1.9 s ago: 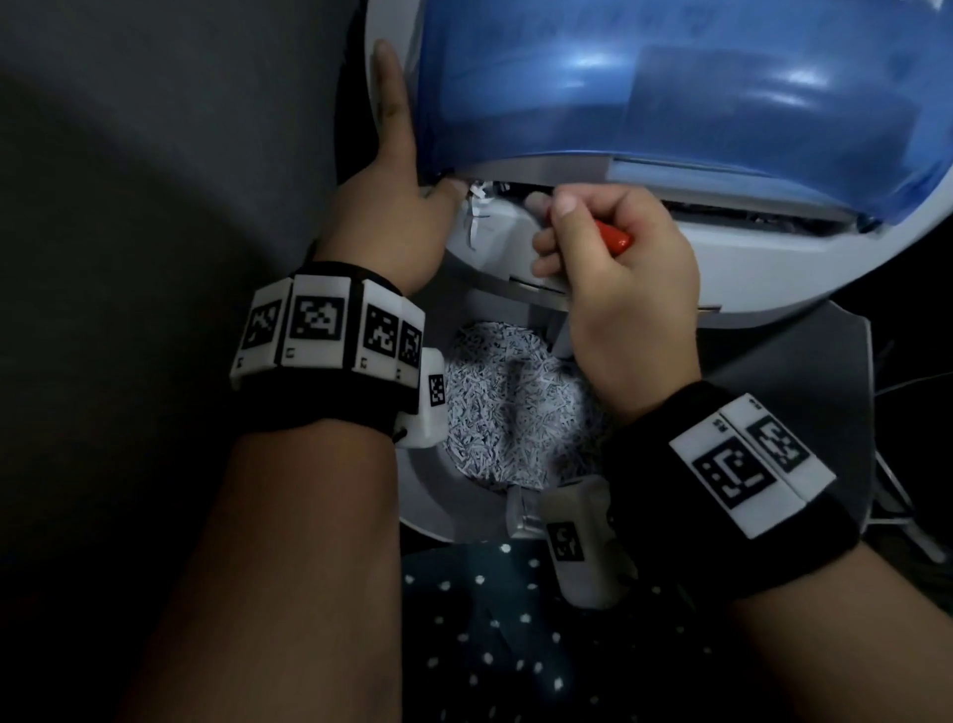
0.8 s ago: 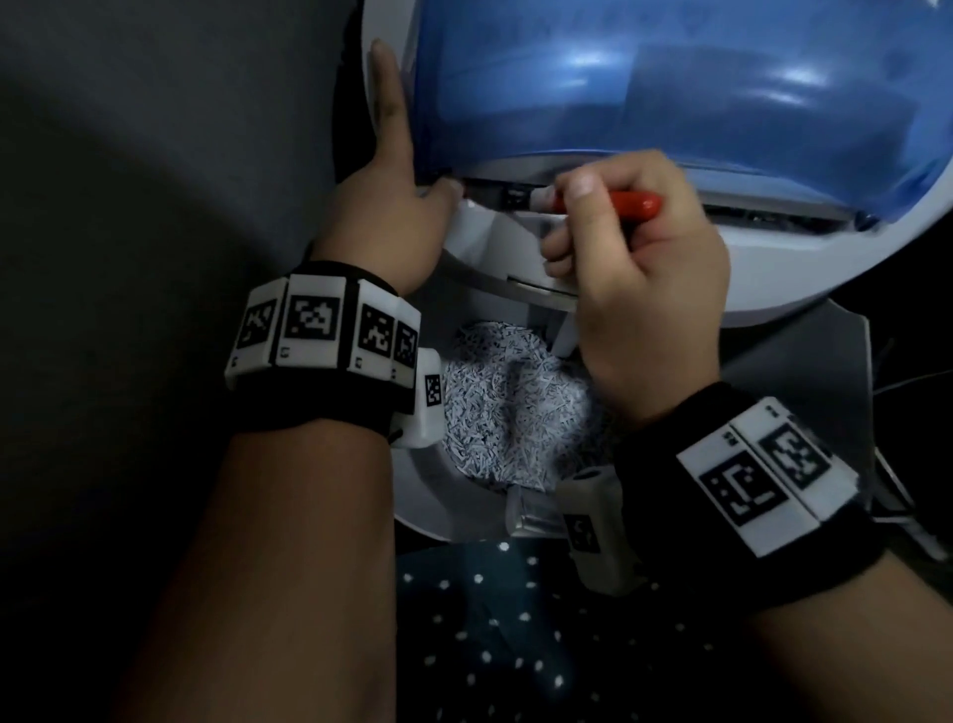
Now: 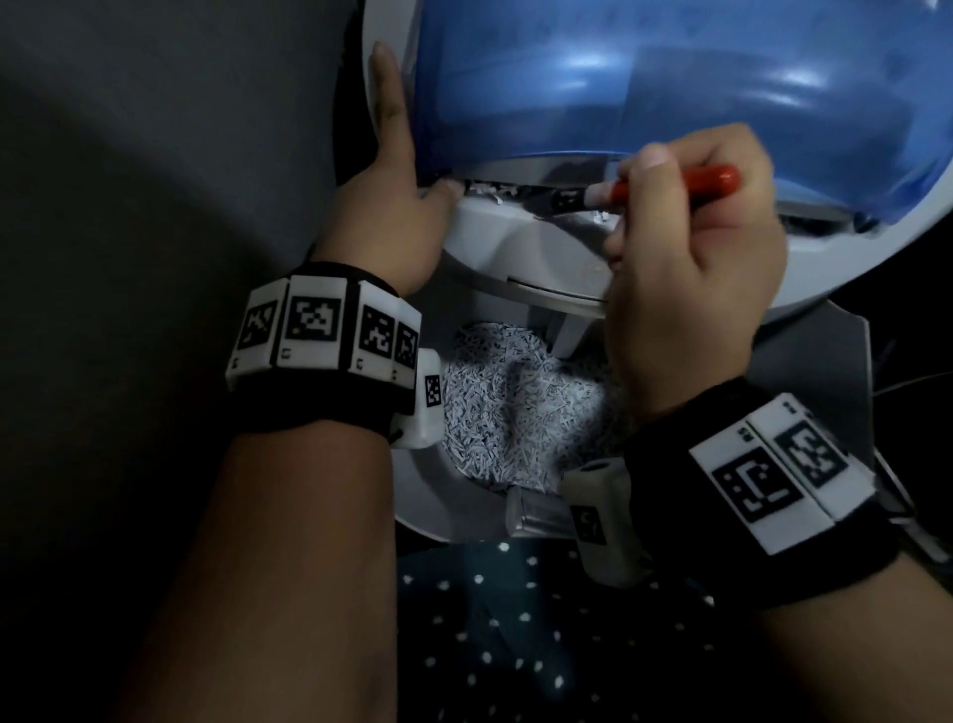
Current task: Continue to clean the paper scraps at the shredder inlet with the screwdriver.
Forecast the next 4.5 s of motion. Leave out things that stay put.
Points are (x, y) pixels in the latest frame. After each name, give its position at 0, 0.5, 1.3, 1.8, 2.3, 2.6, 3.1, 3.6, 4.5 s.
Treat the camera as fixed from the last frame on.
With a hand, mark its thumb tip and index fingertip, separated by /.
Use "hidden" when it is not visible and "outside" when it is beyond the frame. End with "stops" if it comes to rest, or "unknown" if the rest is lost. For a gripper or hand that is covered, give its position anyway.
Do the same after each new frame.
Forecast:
small red-handled brush: (619, 192) (537, 200) (544, 196) (609, 197) (597, 178) (591, 198) (716, 184) (673, 214) (590, 245)
right hand: (649, 146)/(638, 191) (561, 184)/(539, 194) (565, 175)/(558, 210) (644, 162)/(641, 196) (629, 152)/(625, 171) (615, 167)/(615, 199) (761, 135)/(740, 173) (707, 175)/(691, 211) (557, 223)/(536, 206)

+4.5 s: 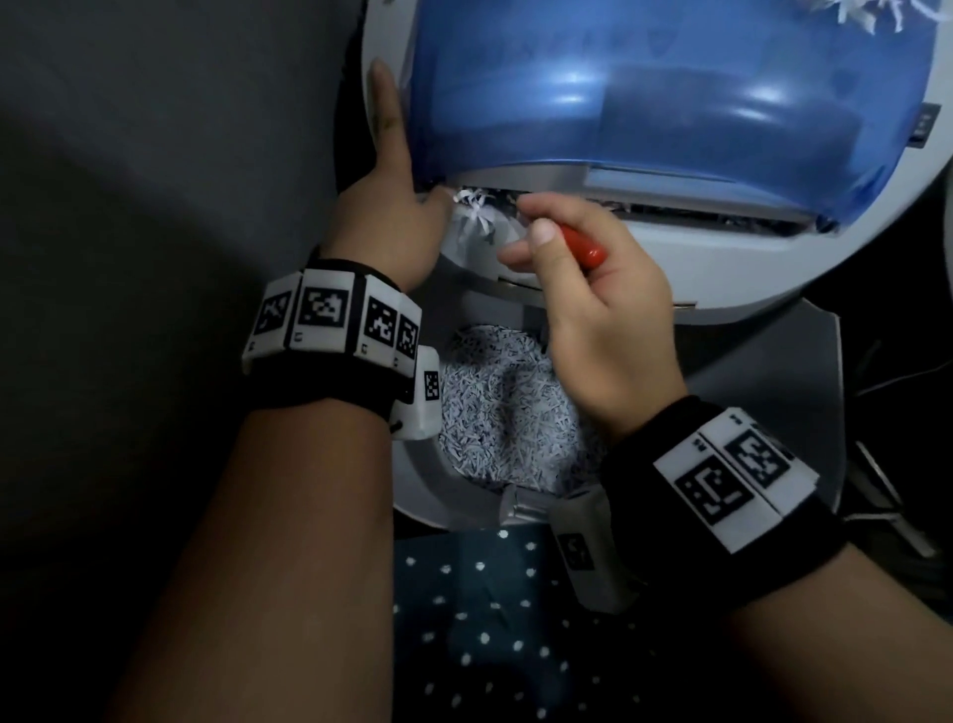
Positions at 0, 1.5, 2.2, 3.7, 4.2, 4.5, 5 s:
small red-handled brush: (572, 243) (546, 181) (617, 197) (615, 213) (665, 210) (596, 222) (607, 209)
right hand: (540, 223)/(522, 207) (570, 180)/(549, 180) (642, 176)/(615, 193) (645, 190)/(617, 212) (619, 190)/(600, 195) (613, 202)/(589, 208) (619, 190)/(595, 198)

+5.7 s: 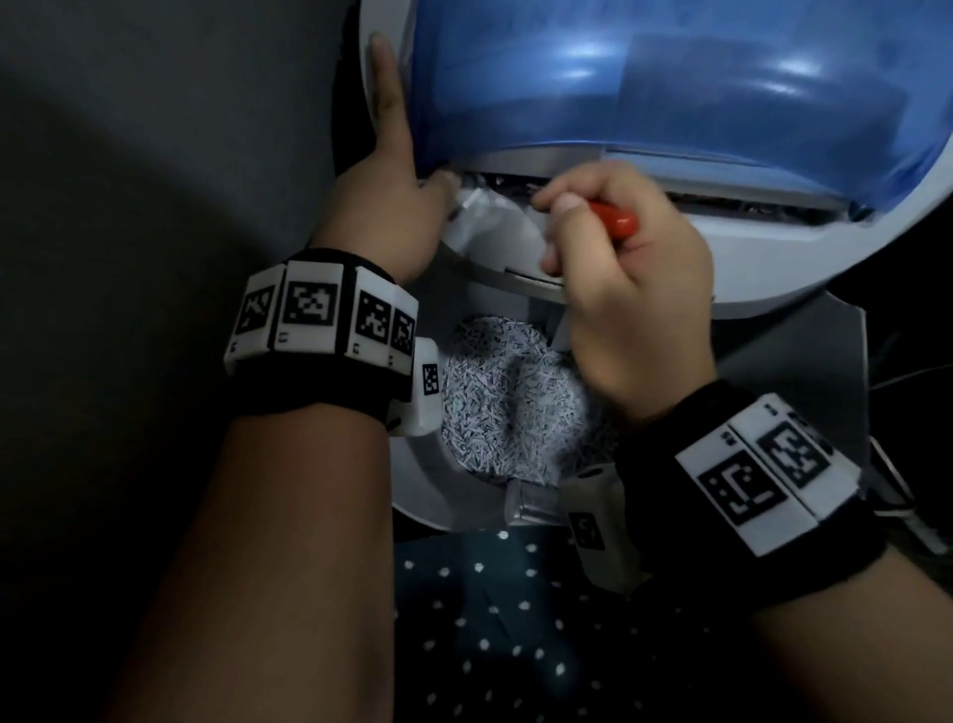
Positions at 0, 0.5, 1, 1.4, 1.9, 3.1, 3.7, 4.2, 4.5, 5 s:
small red-handled brush: (602, 216) (653, 198) (639, 220) (670, 214) (819, 208) (655, 254) (626, 238) (569, 241) (649, 211) (783, 202)
right hand: (567, 195)/(537, 207) (604, 181)/(577, 200) (598, 197)/(579, 187) (629, 192)/(606, 201) (815, 147)/(760, 230) (615, 186)/(594, 247) (579, 180)/(554, 219) (524, 188)/(502, 216) (592, 151)/(558, 217) (872, 97)/(751, 199)

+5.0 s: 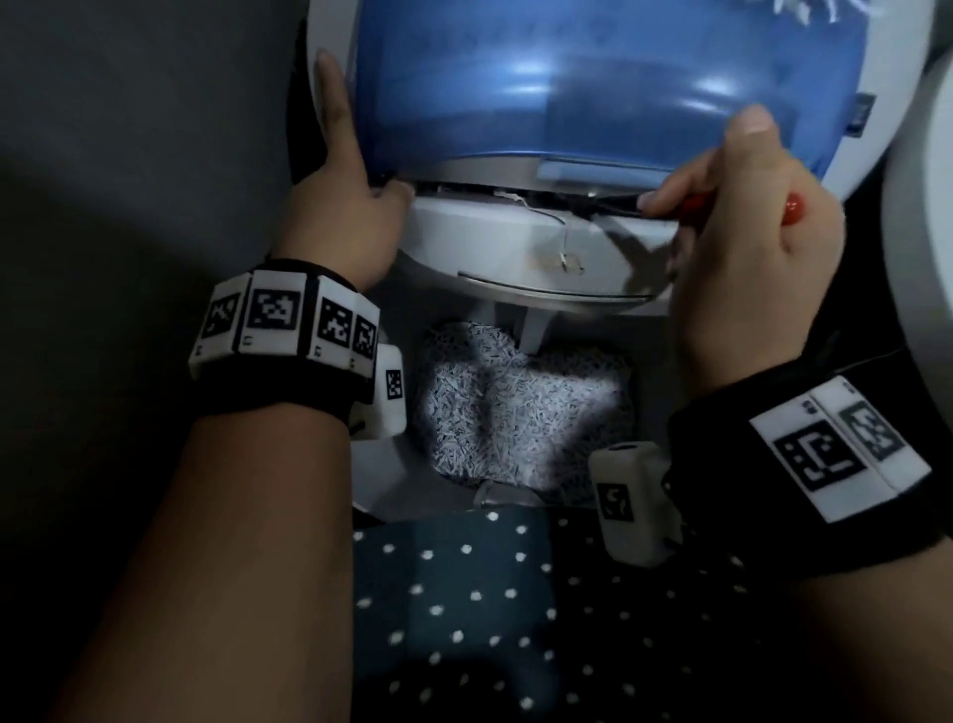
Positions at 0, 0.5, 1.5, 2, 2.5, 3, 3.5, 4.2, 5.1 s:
small red-handled brush: (685, 206) (692, 255) (788, 234) (694, 237) (675, 236) (656, 244) (722, 230) (586, 253) (642, 246)
right hand: (750, 113)/(657, 204) (657, 220)/(640, 229) (731, 197)/(697, 212) (654, 178)/(620, 220) (637, 190)/(604, 213) (629, 190)/(596, 213) (703, 163)/(651, 224) (543, 222)/(536, 239) (629, 206)/(612, 223)

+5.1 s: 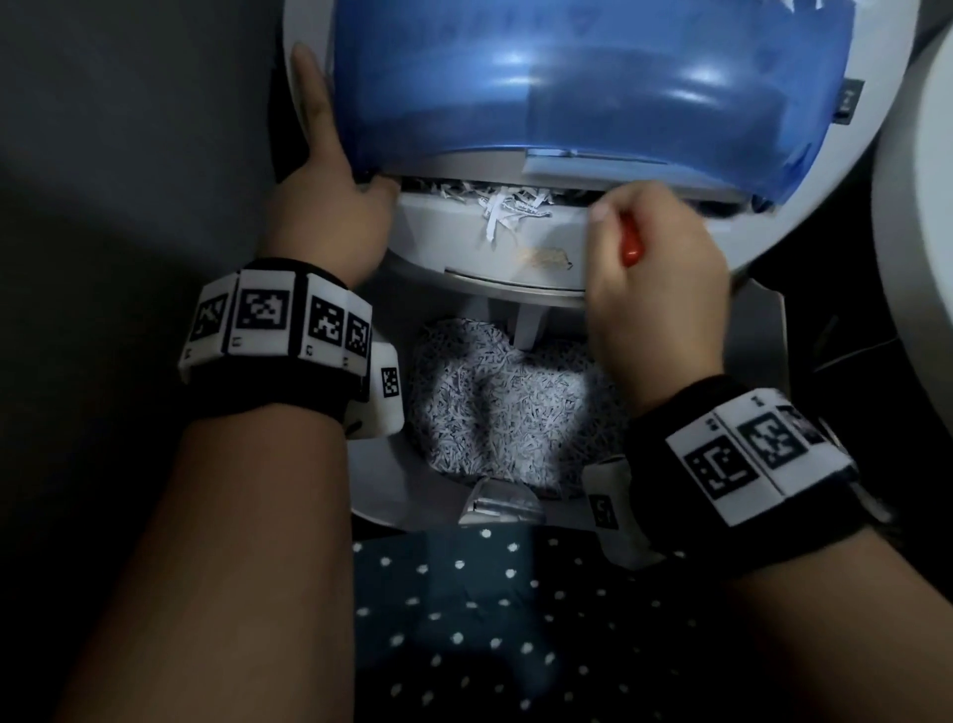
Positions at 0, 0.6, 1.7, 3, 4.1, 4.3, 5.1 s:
small red-handled brush: (628, 239) (655, 240) (586, 234) (587, 218) (489, 242) (590, 221) (683, 220)
right hand: (614, 198)/(598, 215) (603, 180)/(573, 225) (533, 187)/(519, 209) (526, 150)/(485, 206) (437, 179)/(433, 239) (532, 147)/(516, 231) (650, 144)/(618, 221)

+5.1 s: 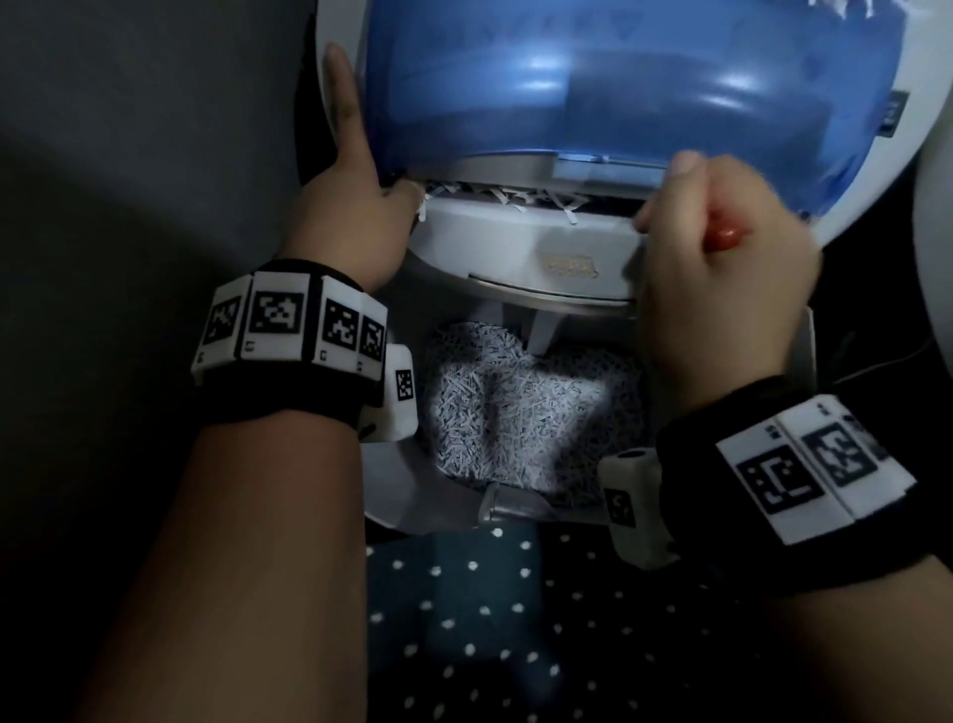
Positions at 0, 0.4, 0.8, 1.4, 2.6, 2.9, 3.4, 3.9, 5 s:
small red-handled brush: (719, 234) (606, 250) (590, 252) (537, 240) (528, 239) (539, 237) (527, 253) (534, 242) (730, 225)
right hand: (690, 157)/(649, 233) (560, 188)/(545, 230) (538, 191)/(518, 234) (489, 202)/(473, 212) (480, 183)/(464, 244) (482, 179)/(464, 233) (480, 204)/(472, 260) (489, 205)/(473, 213) (712, 151)/(658, 229)

